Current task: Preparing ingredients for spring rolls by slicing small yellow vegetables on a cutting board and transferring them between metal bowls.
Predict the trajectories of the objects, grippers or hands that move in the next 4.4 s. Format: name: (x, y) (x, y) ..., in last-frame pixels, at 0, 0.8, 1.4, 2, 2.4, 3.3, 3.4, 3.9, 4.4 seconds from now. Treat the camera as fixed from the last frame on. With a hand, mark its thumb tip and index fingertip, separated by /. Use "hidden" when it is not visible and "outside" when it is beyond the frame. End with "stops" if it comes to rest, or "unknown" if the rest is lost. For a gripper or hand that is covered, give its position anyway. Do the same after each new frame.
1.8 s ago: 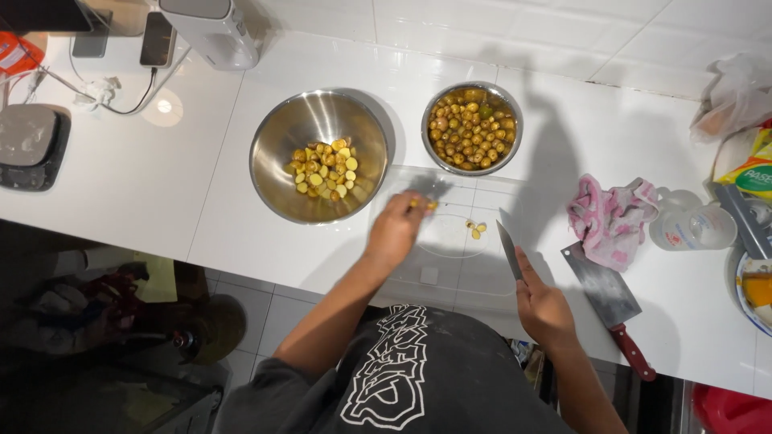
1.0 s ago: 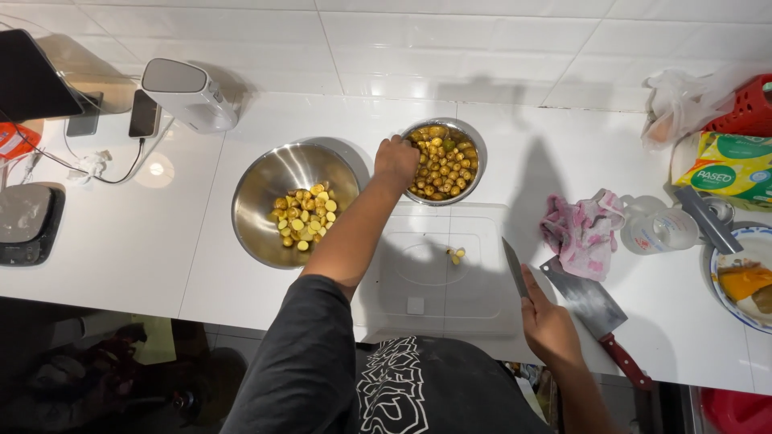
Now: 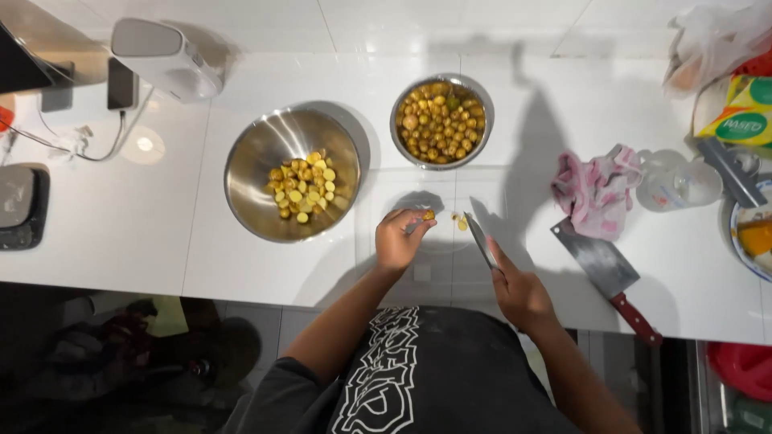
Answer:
kitchen knife with pointed blade: (482, 245) (450, 253) (451, 242) (493, 240) (530, 231) (558, 240) (548, 236) (464, 249) (450, 253)
small yellow potato: hidden hidden hidden hidden hidden hidden (426, 121) (437, 236) (435, 234)
left hand: (434, 221)/(427, 215) (434, 233)/(432, 237) (424, 232)/(422, 220) (419, 213)/(422, 209) (310, 177)/(310, 153) (413, 134)/(423, 109) (419, 132)/(422, 117) (438, 242)/(437, 232) (438, 240)/(434, 234)
right hand: (502, 272)/(490, 238) (469, 277)/(448, 243) (463, 264)/(454, 232) (500, 266)/(499, 230) (536, 258)/(539, 223) (556, 262)/(575, 223) (547, 262)/(563, 220) (480, 274)/(468, 239) (467, 278)/(452, 244)

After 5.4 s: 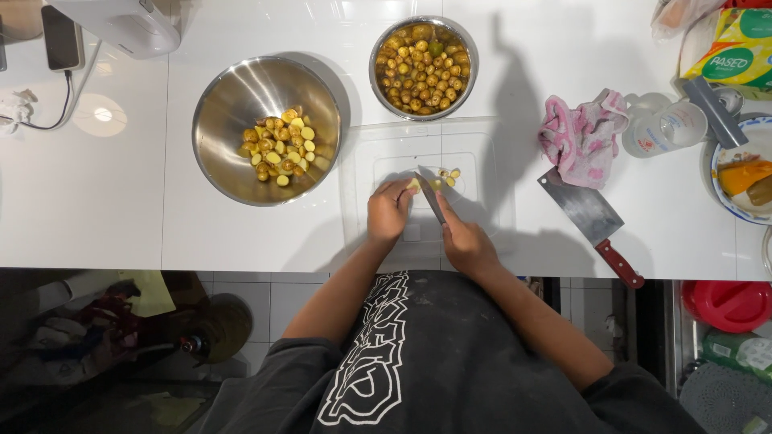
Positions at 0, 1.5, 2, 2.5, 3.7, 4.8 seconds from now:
kitchen knife with pointed blade: (435, 205) (477, 199) (506, 207) (460, 210) (439, 203) (449, 209)
yellow potato half: (437, 183) (437, 183) (437, 183) (422, 186) (414, 185) (404, 195)
left hand: (415, 189)/(412, 180) (416, 187)/(411, 172) (398, 163)/(394, 139) (428, 194)/(419, 182) (416, 190)/(411, 180) (396, 177)/(407, 187)
right hand: (447, 228)/(436, 191) (487, 228)/(481, 191) (516, 236)/(516, 199) (478, 236)/(462, 202) (454, 225)/(443, 191) (467, 234)/(451, 194)

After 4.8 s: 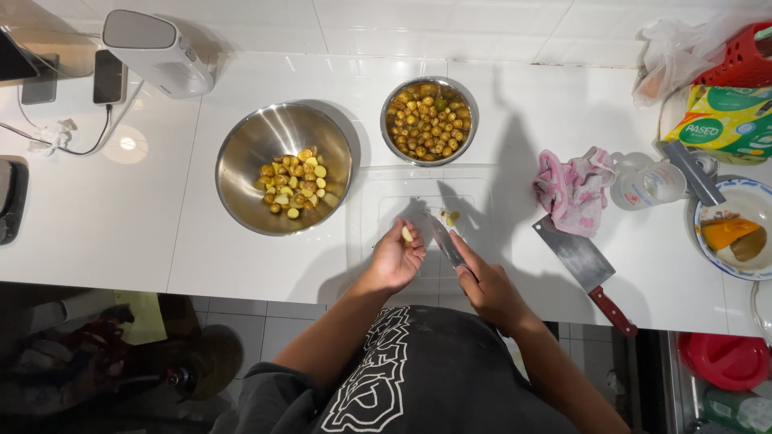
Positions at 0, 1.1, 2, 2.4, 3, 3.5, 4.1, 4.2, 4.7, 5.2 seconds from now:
kitchen knife with pointed blade: (449, 248) (566, 248) (557, 241) (558, 240) (552, 236) (549, 242) (527, 245) (521, 250) (459, 246) (443, 251)
small yellow potato: hidden hidden hidden hidden hidden hidden (430, 118) (428, 137) (427, 229) (425, 232)
left hand: (400, 216)/(410, 226) (433, 119)/(442, 105) (425, 134)/(445, 120) (441, 117)/(450, 124) (434, 137)/(441, 121) (427, 131)/(435, 115) (427, 128)/(434, 109) (431, 151)/(429, 129) (430, 234)/(425, 223) (431, 237)/(426, 231)
right hand: (465, 273)/(451, 235) (565, 278)/(582, 239) (557, 269)/(568, 231) (559, 270)/(570, 232) (553, 266)/(562, 228) (549, 274)/(561, 235) (530, 278)/(542, 237) (531, 280)/(531, 241) (471, 273)/(459, 237) (462, 276)/(448, 243)

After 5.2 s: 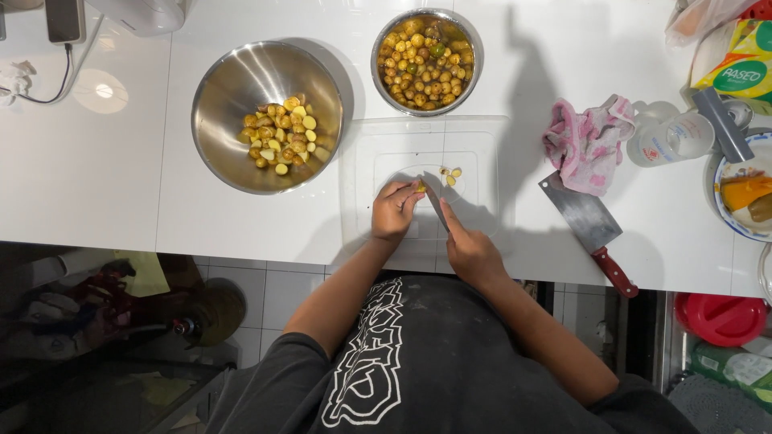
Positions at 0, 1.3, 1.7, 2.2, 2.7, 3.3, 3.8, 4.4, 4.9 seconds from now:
kitchen knife with pointed blade: (438, 209) (452, 198) (534, 201) (530, 205) (545, 203) (583, 214) (568, 208) (546, 222) (530, 221)
small yellow potato: (420, 187) (406, 181) (440, 194) hidden hidden hidden hidden hidden hidden
left hand: (426, 193)/(421, 186) (402, 180)/(405, 172) (445, 196)/(442, 182) (289, 131)/(277, 113) (346, 107)/(352, 93) (409, 79)/(422, 63) (416, 59)/(421, 45) (416, 109)/(417, 100) (410, 97)/(418, 83)
right hand: (457, 235)/(443, 200) (458, 218)/(457, 181) (534, 227)/(551, 190) (530, 231)/(547, 194) (543, 234)/(559, 195) (574, 236)/(602, 201) (559, 235)/(588, 195) (540, 251)/(562, 208) (530, 252)/(543, 209)

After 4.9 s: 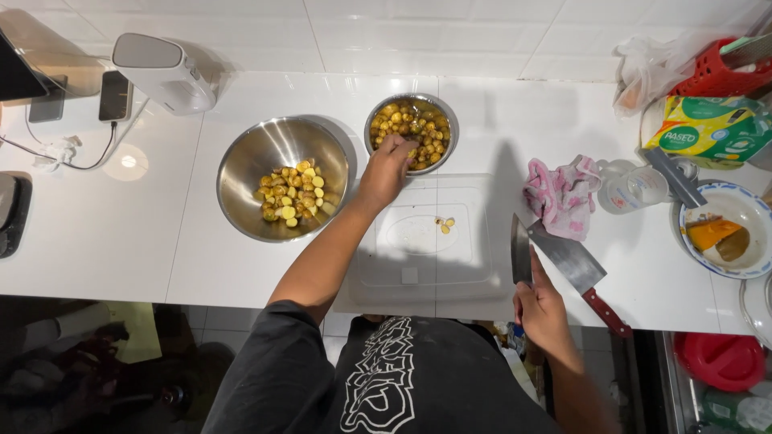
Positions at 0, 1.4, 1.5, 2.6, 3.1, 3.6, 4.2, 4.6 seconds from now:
kitchen knife with pointed blade: (521, 258) (429, 254) (427, 252) (468, 247) (496, 246) (529, 251) (535, 256) (527, 249)
left hand: (410, 156)/(416, 145) (415, 239)/(415, 238) (415, 240)/(414, 238) (419, 235)/(425, 224) (299, 222)/(295, 186) (388, 140)/(397, 127) (427, 138)/(433, 139) (419, 153)/(422, 150)
right hand: (525, 287)/(531, 246) (443, 276)/(427, 244) (440, 278)/(424, 243) (479, 276)/(471, 240) (505, 273)/(504, 236) (532, 281)/(539, 241) (536, 283)/(546, 245) (529, 277)/(536, 238)

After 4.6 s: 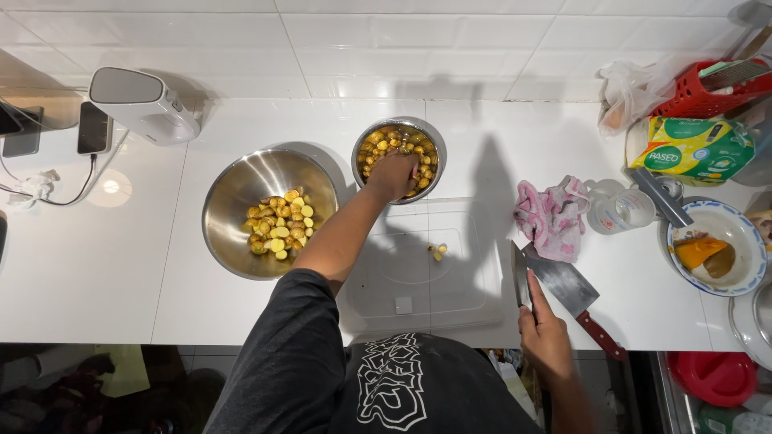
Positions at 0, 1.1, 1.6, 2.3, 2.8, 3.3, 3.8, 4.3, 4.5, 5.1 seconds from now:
kitchen knife with pointed blade: (522, 281) (454, 279) (466, 282) (435, 294) (426, 291) (423, 291) (433, 288) (469, 278) (492, 280) (526, 276)
small yellow potato: hidden (417, 261) (430, 252) (410, 270) (408, 270) (409, 267) (403, 270) (420, 266) (426, 265) hidden
left hand: (409, 180)/(412, 177) (422, 265)/(419, 261) (429, 267)/(425, 248) (406, 276)/(411, 269) (408, 272)/(409, 272) (408, 272)/(408, 272) (406, 270)/(406, 254) (431, 269)/(429, 258) (425, 268)/(423, 263) (294, 220)/(286, 192)
right hand: (526, 311)/(530, 269) (472, 304)/(457, 269) (479, 310)/(471, 274) (452, 321)/(435, 286) (446, 319)/(429, 286) (439, 316)/(420, 281) (455, 316)/(435, 281) (483, 307)/(475, 269) (502, 310)/(500, 269) (530, 310)/(535, 271)

